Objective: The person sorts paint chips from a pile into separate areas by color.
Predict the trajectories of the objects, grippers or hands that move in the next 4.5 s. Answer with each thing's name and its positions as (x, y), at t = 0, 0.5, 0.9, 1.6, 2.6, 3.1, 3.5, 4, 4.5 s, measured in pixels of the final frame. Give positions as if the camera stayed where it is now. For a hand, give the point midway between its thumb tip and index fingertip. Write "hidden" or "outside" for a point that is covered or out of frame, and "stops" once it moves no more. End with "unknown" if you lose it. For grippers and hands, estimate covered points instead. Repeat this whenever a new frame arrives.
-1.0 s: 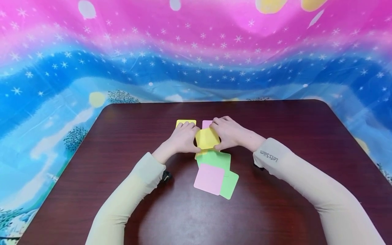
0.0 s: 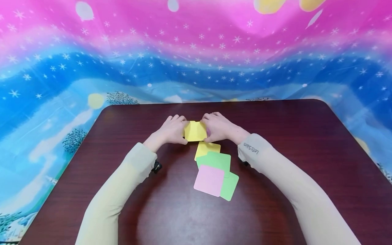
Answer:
yellow paint chip: (195, 131) (190, 129) (186, 127) stops
left hand: (190, 133) (185, 129) (182, 128) (178, 130) (185, 134) (192, 143) (198, 154) (206, 171) (205, 179)
right hand: (205, 133) (199, 132) (195, 131) (192, 131) (196, 134) (203, 138) (206, 143) (213, 154) (217, 168)

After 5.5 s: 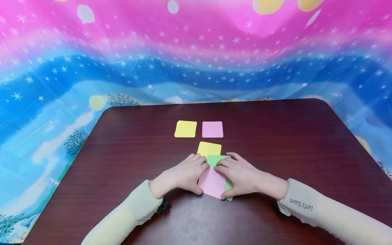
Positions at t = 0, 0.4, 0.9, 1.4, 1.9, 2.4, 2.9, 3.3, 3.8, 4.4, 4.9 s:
pink paint chip: (213, 182) (214, 177) (216, 171) (216, 163) (215, 153) (214, 143) (213, 136) (213, 133) (213, 129) stops
left hand: (207, 181) (208, 176) (210, 172) (210, 164) (209, 154) (209, 145) (208, 139) (209, 136) stops
right hand: (220, 184) (220, 180) (222, 174) (223, 165) (223, 155) (222, 145) (220, 138) (220, 134) (219, 131) (219, 129) (220, 132)

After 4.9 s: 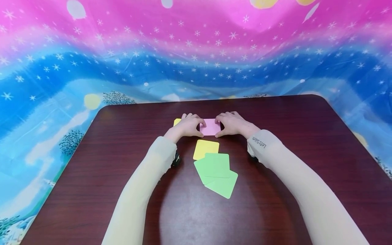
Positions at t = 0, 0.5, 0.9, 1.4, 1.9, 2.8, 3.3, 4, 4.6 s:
green paint chip: (217, 165) (217, 165) (217, 165) (217, 165) (218, 165) (221, 163) (226, 156) (232, 149) (235, 140)
left hand: (207, 132) (207, 133) (209, 138) (212, 148) (214, 164) (215, 165) (220, 158) (224, 149) (228, 141)
right hand: (217, 130) (217, 130) (218, 134) (221, 149) (225, 163) (229, 165) (234, 158) (241, 150) (243, 141)

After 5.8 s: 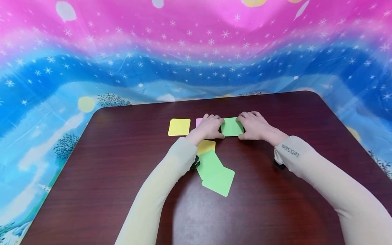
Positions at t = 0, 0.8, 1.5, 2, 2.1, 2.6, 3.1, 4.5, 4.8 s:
left hand: (227, 130) (226, 126) (225, 126) (224, 128) (223, 129) (217, 135) (211, 140) (202, 173) (202, 171)
right hand: (240, 129) (240, 127) (239, 127) (236, 132) (235, 133) (231, 142) (226, 151) (218, 159) (217, 162)

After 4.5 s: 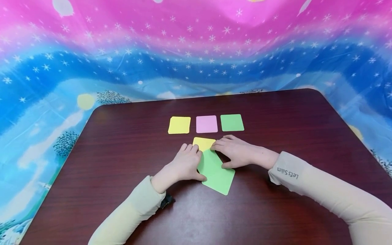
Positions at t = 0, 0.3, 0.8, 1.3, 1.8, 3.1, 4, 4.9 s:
green paint chip: (209, 163) (210, 163) (209, 162) (209, 162) (213, 157) (227, 132) (233, 124) (234, 121)
left hand: (203, 172) (203, 170) (202, 168) (202, 167) (206, 162) (220, 135) (227, 127) (231, 124)
right hand: (218, 158) (218, 160) (216, 160) (216, 160) (220, 155) (234, 131) (240, 125) (241, 124)

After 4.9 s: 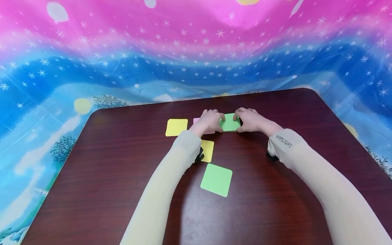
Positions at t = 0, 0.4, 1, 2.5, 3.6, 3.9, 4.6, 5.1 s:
yellow paint chip: (206, 151) (206, 151) (206, 151) (198, 151) (194, 153) (193, 152) (188, 140) (183, 132)
left hand: (227, 126) (226, 127) (216, 131) (199, 149) (199, 150) (198, 150) (190, 139) (185, 132)
right hand: (238, 125) (237, 126) (231, 131) (210, 152) (209, 152) (208, 151) (200, 139) (194, 132)

